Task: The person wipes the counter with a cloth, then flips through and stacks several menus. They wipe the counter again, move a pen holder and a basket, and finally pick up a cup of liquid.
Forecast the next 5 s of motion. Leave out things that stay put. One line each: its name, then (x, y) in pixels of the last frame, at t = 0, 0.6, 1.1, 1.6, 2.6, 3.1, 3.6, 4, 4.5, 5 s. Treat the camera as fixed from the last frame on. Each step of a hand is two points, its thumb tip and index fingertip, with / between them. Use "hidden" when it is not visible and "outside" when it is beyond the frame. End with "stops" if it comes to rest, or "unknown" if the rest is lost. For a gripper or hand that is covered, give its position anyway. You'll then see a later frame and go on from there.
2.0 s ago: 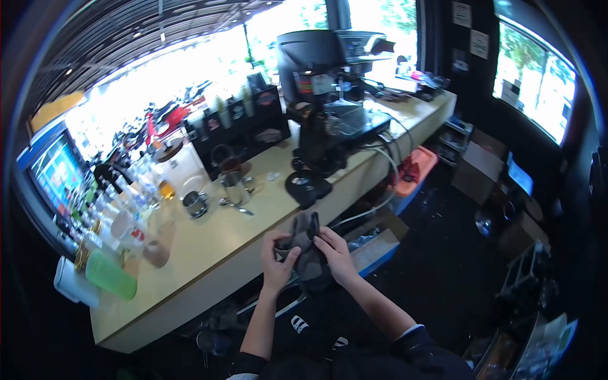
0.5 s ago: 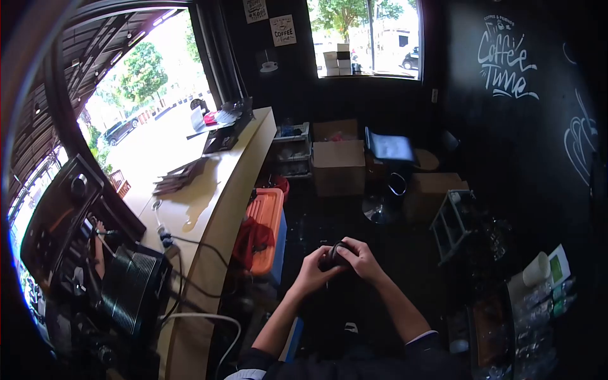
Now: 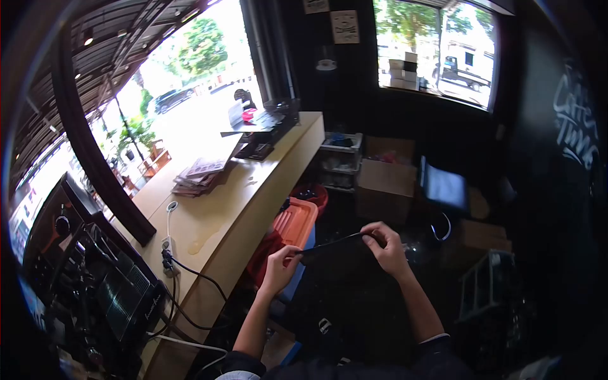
dark grey cloth: (333, 253) (272, 183) (265, 157) (258, 127) (196, 203) (195, 206) (198, 190) (213, 199) (228, 176) (180, 209)
left hand: (299, 253)/(300, 249) (268, 188)/(269, 189) (265, 172)/(258, 169) (235, 151)/(231, 155) (206, 263)/(197, 269) (190, 223)/(183, 222) (193, 234)/(184, 234) (196, 223)/(189, 223) (197, 239)/(190, 240) (196, 244)/(188, 243)
right hand: (365, 234)/(364, 230) (284, 191)/(280, 185) (264, 168)/(265, 162) (258, 148)/(255, 146) (189, 217)/(186, 223) (205, 235)/(196, 242) (202, 211)/(194, 208) (226, 226)/(213, 230) (228, 202)/(220, 195) (170, 238)/(168, 234)

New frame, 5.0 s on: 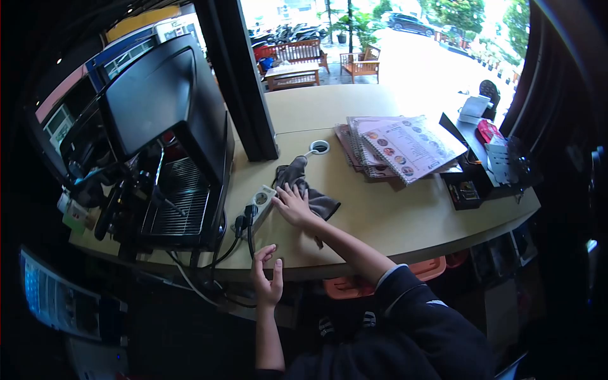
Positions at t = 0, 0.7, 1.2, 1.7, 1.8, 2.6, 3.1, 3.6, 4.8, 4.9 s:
dark grey cloth: (304, 193) (442, 232) stops
pink spiral-bound menu: (413, 146) (415, 146) (391, 179) (371, 217) (370, 217) (357, 179) (358, 178) (267, 173) (333, 208) (335, 202)
left hand: (278, 257)/(273, 246) (360, 219)/(357, 205) (349, 153)/(335, 141) (337, 171)/(318, 162) (334, 170)/(315, 165) (301, 179)/(293, 174) (312, 181)/(312, 184) (200, 235)/(209, 224) (203, 215)/(227, 202) (237, 184)/(265, 167)
right hand: (273, 197)/(280, 184) (416, 168)/(407, 173) (449, 207)/(438, 209) (441, 197)/(428, 203) (441, 194)/(428, 198) (426, 187)/(419, 173) (428, 186)/(420, 171) (347, 215)/(340, 198) (388, 228)/(376, 221) (383, 233)/(372, 224)

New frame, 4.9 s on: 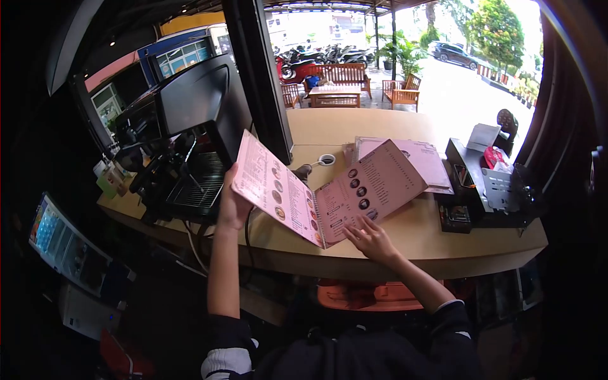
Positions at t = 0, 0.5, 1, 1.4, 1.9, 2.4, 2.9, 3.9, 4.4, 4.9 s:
pink spiral-bound menu: (319, 201) (365, 189) (359, 213) (371, 219) (383, 220) (380, 218) (380, 218) (380, 218) (380, 218) hidden
pink spiral-bound menu: (424, 161) (424, 161) (424, 161) (424, 161) (424, 161) (424, 161) (425, 144) (458, 106) (403, 190) (389, 204)
left hand: (230, 162)/(255, 158) (373, 210)/(363, 184) (336, 211)/(328, 191) (315, 200)/(309, 186) (360, 261)/(360, 225) (369, 244)/(364, 223) (385, 219)/(379, 199) (391, 154)/(384, 141) (339, 191)/(345, 188) (338, 205)/(332, 186)
right hand: (357, 235)/(346, 224) (427, 194)/(426, 192) (400, 184)/(405, 185) (431, 208)/(423, 213) (430, 229)/(426, 231) (399, 184)/(407, 161) (393, 166)/(392, 159) (451, 141)/(447, 128) (393, 227)/(382, 214) (378, 242)/(369, 229)

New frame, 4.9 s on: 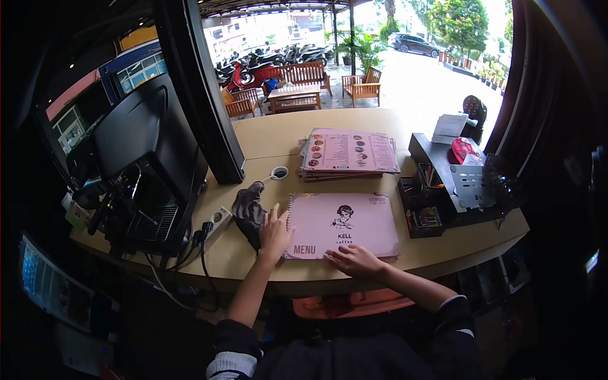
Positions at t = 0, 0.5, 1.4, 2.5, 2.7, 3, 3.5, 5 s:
pink spiral-bound menu: (343, 225) (343, 238) (343, 238) (343, 238) (343, 238) (343, 238) (343, 238) hidden
pink spiral-bound menu: (349, 152) (349, 152) (327, 153) (300, 181) (301, 182) (312, 183) (319, 178) (341, 225)
right hand: (339, 261)/(327, 249) (372, 166)/(368, 162) (364, 139)/(362, 134) (369, 154)/(367, 151) (391, 140)/(392, 144) (412, 115)/(418, 123) (355, 105)/(360, 117) (380, 229)/(392, 212)

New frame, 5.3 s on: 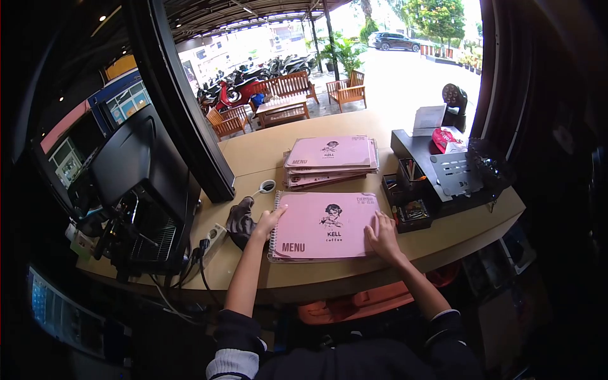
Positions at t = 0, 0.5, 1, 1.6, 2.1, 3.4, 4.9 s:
pink spiral-bound menu: (328, 225) (320, 205) (323, 211) (328, 224) (327, 223) (327, 223) hidden
pink spiral-bound menu: (330, 151) (330, 151) (330, 151) (330, 151) (330, 151) (325, 216) (324, 223)
left hand: (287, 204)/(281, 213) (261, 202)/(252, 191) (270, 211)/(274, 213) (289, 218)/(274, 208) (308, 225)/(296, 209) (240, 204)/(241, 197) (293, 223)/(278, 206)
right hand: (368, 225)/(378, 208) (366, 189)/(377, 176) (370, 202)/(375, 192) (363, 214)/(375, 208) (323, 165)/(330, 148) (347, 233)/(335, 220) (337, 228)/(333, 219)

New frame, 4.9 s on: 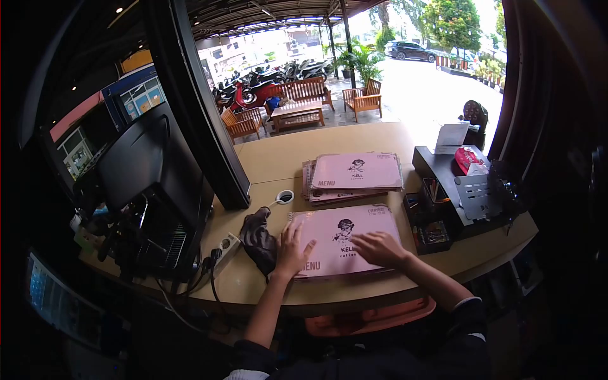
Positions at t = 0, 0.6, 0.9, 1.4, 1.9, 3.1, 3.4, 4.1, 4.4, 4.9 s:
pink spiral-bound menu: (357, 171) (355, 170) (349, 162) (340, 224) (340, 236) (343, 241) stops
pink spiral-bound menu: hidden hidden (350, 176) (350, 176) (350, 176) (357, 140) (340, 145) (347, 177) (354, 183) (372, 185)
right hand: (359, 249)/(355, 238) (361, 188)/(363, 175) (368, 166)/(368, 161) (361, 237)/(355, 224) (359, 267)/(346, 259) (398, 143)/(400, 140) (407, 155)/(408, 146) (410, 192)/(413, 182) (416, 198)/(421, 190) (430, 204)/(434, 199)

